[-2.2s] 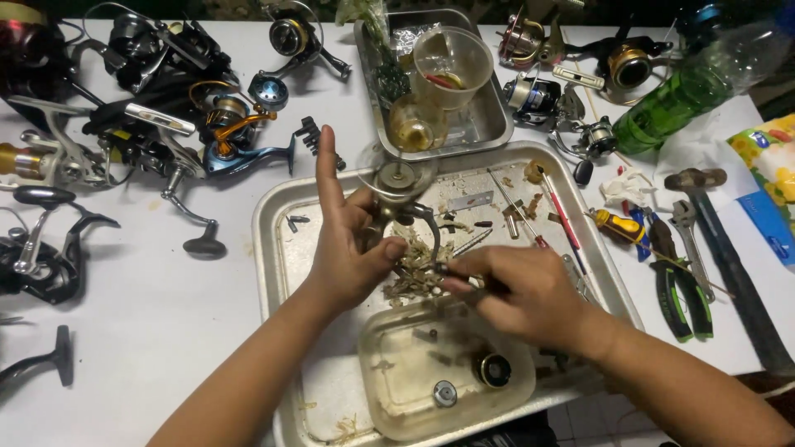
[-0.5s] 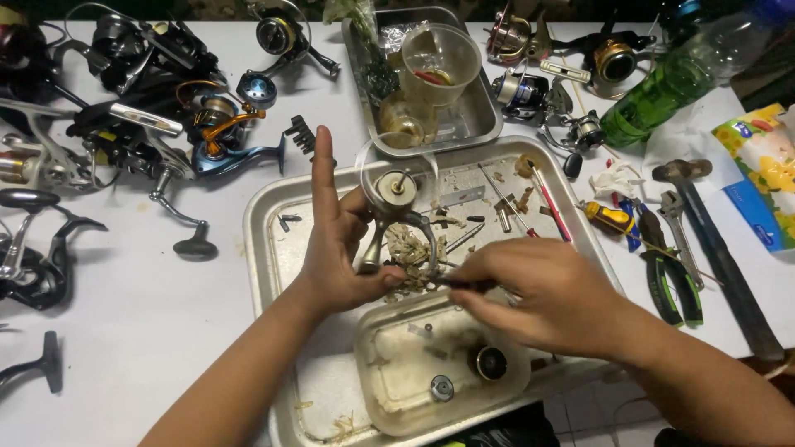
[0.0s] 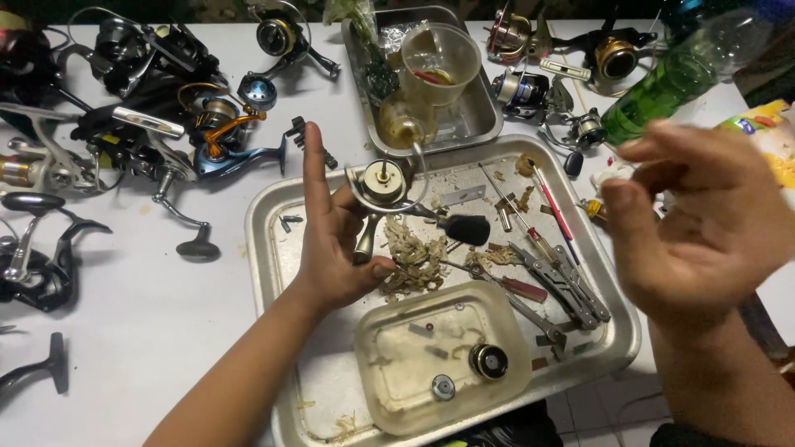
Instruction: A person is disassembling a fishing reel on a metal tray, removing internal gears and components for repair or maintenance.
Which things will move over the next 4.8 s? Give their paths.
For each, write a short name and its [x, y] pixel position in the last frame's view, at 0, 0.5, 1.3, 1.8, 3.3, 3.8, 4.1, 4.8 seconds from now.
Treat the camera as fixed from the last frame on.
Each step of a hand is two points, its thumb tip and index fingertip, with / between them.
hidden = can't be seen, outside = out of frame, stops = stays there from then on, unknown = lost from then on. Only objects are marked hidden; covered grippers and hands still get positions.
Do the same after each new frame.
bronze spinning reel body: [383, 194] [389, 198] [373, 189] [375, 191] [371, 187] [339, 165] [334, 162] [345, 165]
left hand: [387, 260]/[306, 131] [392, 277]/[320, 139] [386, 259]/[304, 130] [386, 266]/[305, 133] [385, 257]/[305, 128] [322, 198]/[331, 142] [297, 193]/[329, 139] [292, 203]/[330, 134]
right hand: [614, 175]/[652, 138] [461, 211]/[457, 185] [589, 154]/[597, 131] [457, 239]/[461, 181] [627, 131]/[627, 101] [617, 213]/[619, 198] [581, 244]/[582, 224] [491, 330]/[474, 314]

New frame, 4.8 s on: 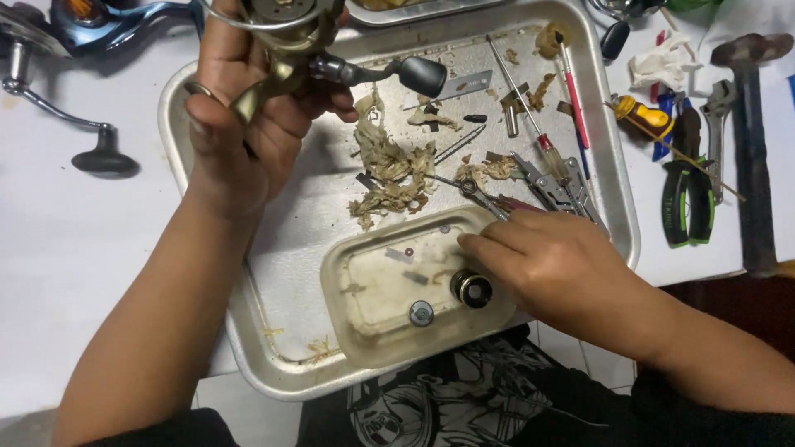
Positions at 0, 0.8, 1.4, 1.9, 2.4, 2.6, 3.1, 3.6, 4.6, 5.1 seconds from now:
bronze spinning reel body: [288, 37] [311, 103] [334, 141] [350, 149] [354, 146] [355, 147] [361, 164] [361, 172] [327, 125] [337, 134]
tiny silver washer: [445, 228] [467, 185] [498, 125] [401, 96] [389, 116] [383, 119] hidden hidden hidden hidden
left hand: [196, 116]/outside [297, 212]/[300, 50] [330, 243]/[339, 92] [356, 251]/[353, 100] [355, 249]/[356, 105] [356, 251]/[356, 102] [352, 254]/[366, 116] [365, 266]/[369, 120] [331, 209]/[331, 84] [342, 221]/[336, 92]
right hand: [486, 258]/[468, 241] [450, 227]/[456, 239] [514, 131]/[509, 123] [418, 117]/[406, 81] [402, 126]/[393, 102] [397, 131]/[380, 107] [390, 155]/[369, 133] [393, 168]/[376, 144] [405, 257]/[420, 256] [425, 237]/[424, 230]

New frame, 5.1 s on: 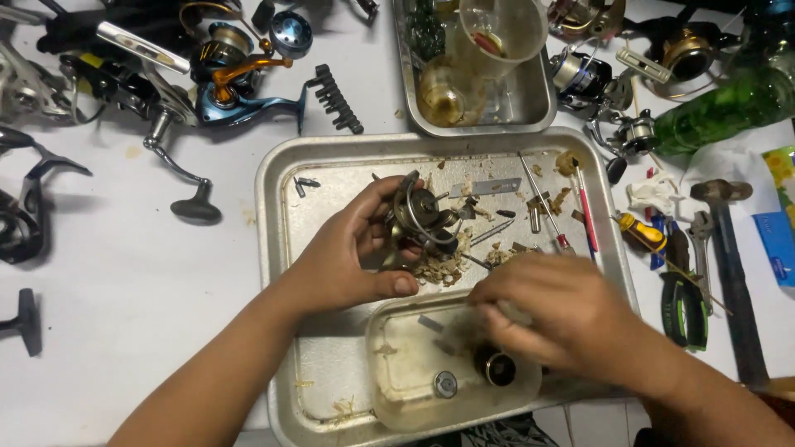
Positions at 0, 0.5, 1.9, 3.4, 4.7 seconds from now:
bronze spinning reel body: [416, 217] [421, 225] [435, 238] [425, 230] [428, 239]
left hand: [415, 288]/[414, 185] [423, 297]/[424, 188] [413, 314]/[433, 205] [421, 300]/[428, 192] [427, 311]/[433, 198]
right hand: [479, 311]/[477, 305] [465, 200]/[463, 197] [481, 216]/[473, 206] [459, 228]/[462, 216] [463, 230]/[471, 222]

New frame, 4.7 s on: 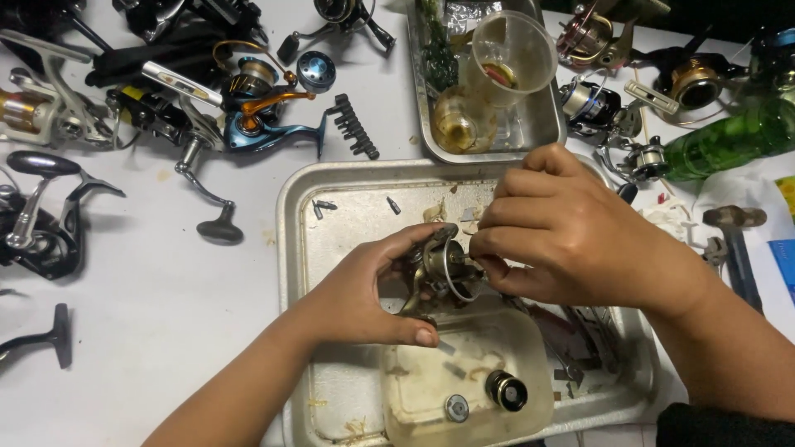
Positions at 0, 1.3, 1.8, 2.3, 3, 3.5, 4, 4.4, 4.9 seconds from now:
left hand: [436, 338]/[444, 227] [435, 337]/[446, 220] [439, 354]/[446, 218] [446, 354]/[448, 223] stops

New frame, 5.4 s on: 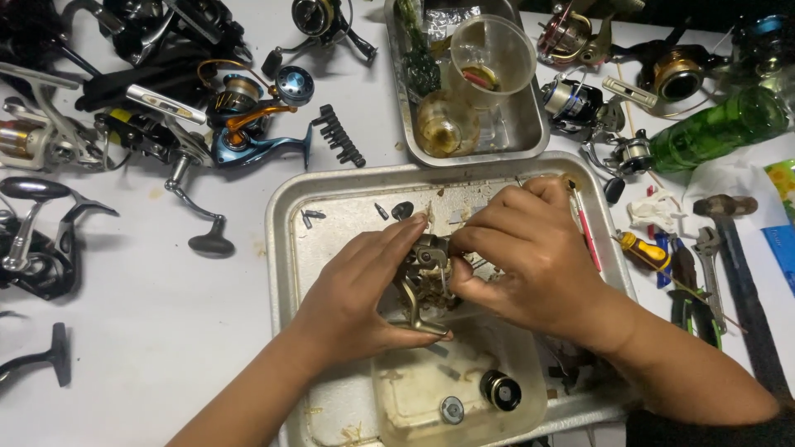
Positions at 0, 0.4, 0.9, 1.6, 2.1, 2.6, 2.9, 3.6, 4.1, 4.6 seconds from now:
bronze spinning reel body: [425, 267] [425, 264] [426, 268] [426, 264] [386, 217] [389, 224] [391, 223] [411, 250] [415, 255] [418, 257]
black and gold reel spool: [502, 390] [502, 390] [502, 390] [502, 390] [502, 390] [502, 390] [500, 386] [562, 235] [509, 240] [484, 242]
left hand: [439, 350]/[420, 227] [442, 345]/[417, 223] [442, 350]/[424, 230] [442, 349]/[422, 228] [422, 298]/[380, 188] [416, 291]/[374, 189] [419, 291]/[370, 187] [435, 345]/[407, 209] [447, 353]/[418, 219] [449, 353]/[421, 219]
right hand: [454, 246]/[458, 247] [451, 250]/[456, 249] [455, 250]/[460, 250] [445, 249]/[452, 245] [513, 308]/[513, 299] [499, 425]/[483, 370] [495, 414]/[489, 380] [584, 234]/[566, 216] [539, 239]/[541, 222] [502, 260]/[514, 246]

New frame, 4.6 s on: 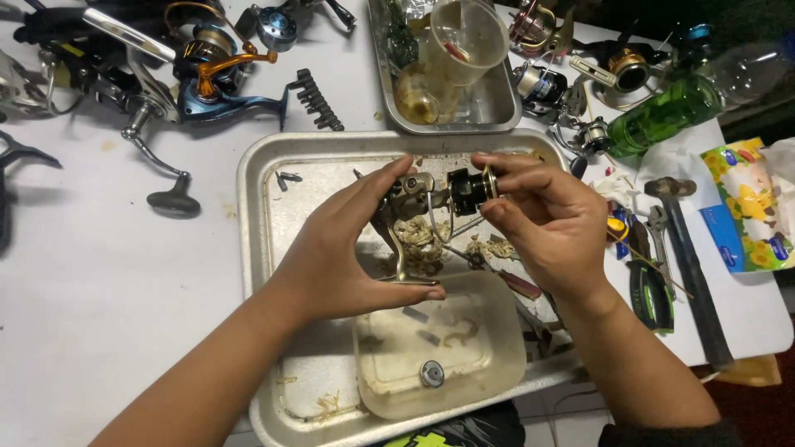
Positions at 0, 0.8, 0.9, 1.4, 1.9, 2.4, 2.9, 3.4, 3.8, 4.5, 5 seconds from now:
bronze spinning reel body: [405, 201] [410, 209] [409, 209] [414, 226] [413, 215] [408, 213] [408, 212] [411, 215] [411, 221] [411, 227] [419, 231]
black and gold reel spool: [470, 191] [451, 201] [449, 201] [453, 214] [451, 205] [452, 202] [450, 203] [450, 207] [453, 215] [457, 224] [456, 232]
left hand: [435, 303]/[409, 160] [437, 308]/[419, 168] [435, 309]/[420, 168] [429, 311]/[429, 182] [437, 305]/[429, 177] [438, 300]/[424, 177] [437, 303]/[423, 177] [435, 309]/[424, 181] [429, 314]/[427, 185] [424, 323]/[429, 193] [420, 331]/[434, 199]
right hand: [487, 207]/[498, 193] [459, 226]/[471, 204] [457, 228]/[468, 206] [461, 247]/[472, 215] [460, 232]/[468, 205] [461, 227]/[467, 205] [462, 226]/[460, 207] [464, 232]/[465, 217] [452, 247]/[475, 210] [442, 262]/[476, 217] [461, 259]/[456, 208]

